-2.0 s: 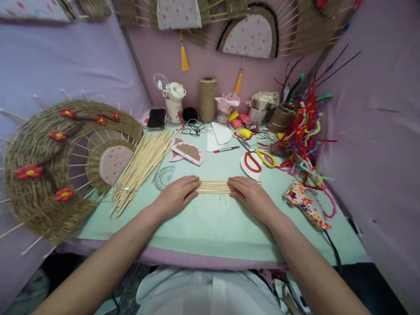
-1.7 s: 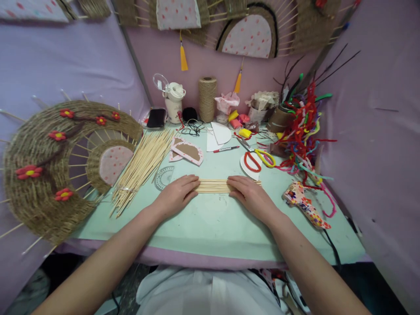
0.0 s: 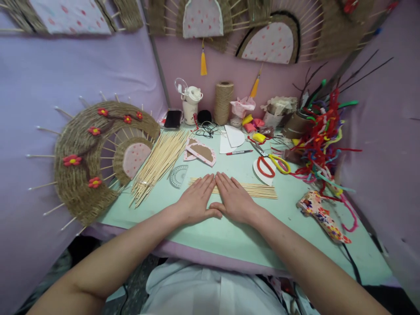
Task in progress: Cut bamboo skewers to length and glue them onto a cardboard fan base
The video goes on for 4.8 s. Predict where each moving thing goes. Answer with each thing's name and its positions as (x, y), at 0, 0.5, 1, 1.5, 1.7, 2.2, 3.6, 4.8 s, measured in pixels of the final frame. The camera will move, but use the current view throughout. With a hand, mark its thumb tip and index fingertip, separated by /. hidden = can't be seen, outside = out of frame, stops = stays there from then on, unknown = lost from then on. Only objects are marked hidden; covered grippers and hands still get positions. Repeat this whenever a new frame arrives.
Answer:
clear plastic protractor: (178, 176) (178, 177) (183, 173) (189, 171) (188, 173) (190, 173) (184, 174) (176, 180)
left hand: (223, 216)/(217, 180) (177, 172)/(174, 171) (184, 175)/(178, 168) (189, 171)/(187, 166) (188, 173)/(186, 168) (190, 173)/(188, 168) (182, 173)/(180, 167) (211, 203)/(207, 182)

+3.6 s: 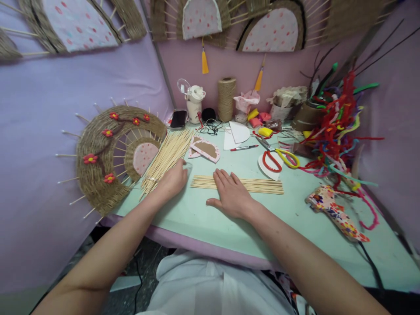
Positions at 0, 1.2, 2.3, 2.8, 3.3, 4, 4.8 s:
left hand: (186, 168)/(185, 163) (213, 197)/(211, 177) (211, 192)/(208, 173) (215, 188)/(217, 174) (212, 184)/(217, 176) (211, 183)/(216, 176) (226, 197)/(218, 177)
right hand: (206, 199)/(214, 173) (212, 200)/(218, 176) (231, 200)/(241, 177) (232, 200)/(240, 176) unknown

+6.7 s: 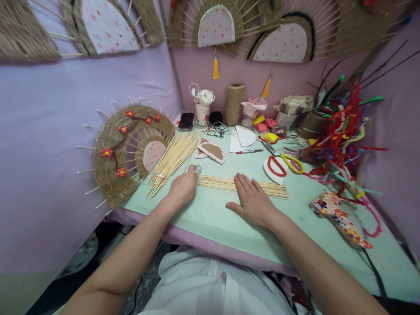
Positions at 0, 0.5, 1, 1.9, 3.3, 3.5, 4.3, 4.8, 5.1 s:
clear plastic protractor: (198, 172) (199, 172) (199, 172) (224, 175) (192, 169) stops
left hand: (196, 174)/(194, 171) (198, 174)/(197, 171) (199, 174)/(197, 171) (225, 175)/(224, 170) (216, 177)/(211, 158) (238, 202)/(230, 174) stops

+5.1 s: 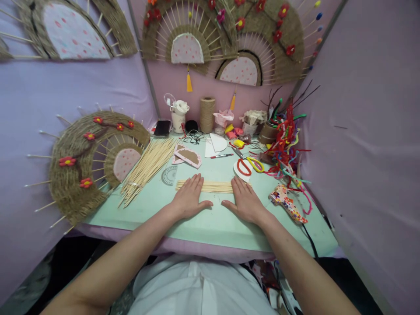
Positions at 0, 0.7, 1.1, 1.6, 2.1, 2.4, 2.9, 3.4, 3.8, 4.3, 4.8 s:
clear plastic protractor: (169, 175) (170, 177) (170, 178) (171, 176) (183, 173) (213, 187) stops
left hand: (214, 203)/(203, 178) (169, 172)/(164, 166) (174, 175)/(166, 170) (178, 176)/(168, 168) (189, 161)/(187, 155) (213, 177)/(214, 174) (214, 182)/(215, 176) (214, 190)/(217, 182) stops

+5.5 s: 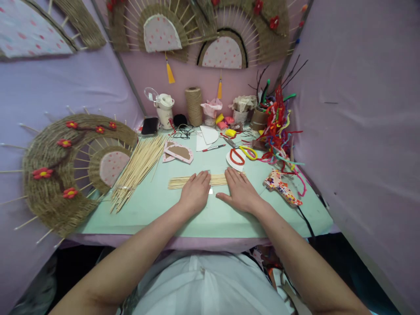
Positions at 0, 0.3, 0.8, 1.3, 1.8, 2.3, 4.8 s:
left hand: (209, 184)/(210, 175) (209, 184)/(211, 175) (209, 184)/(211, 177) (208, 183)/(211, 178) (209, 183)/(210, 179) (208, 183)/(211, 178) (202, 189)/(210, 180)

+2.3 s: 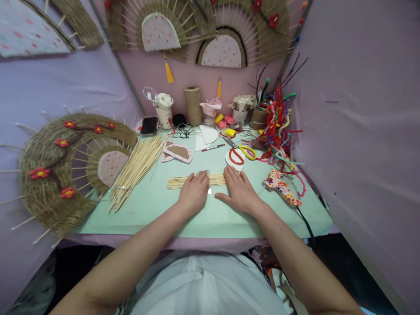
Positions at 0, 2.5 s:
left hand: (206, 183)/(210, 178) (200, 189)/(209, 180)
right hand: (215, 194)/(223, 170) (262, 117)/(264, 113)

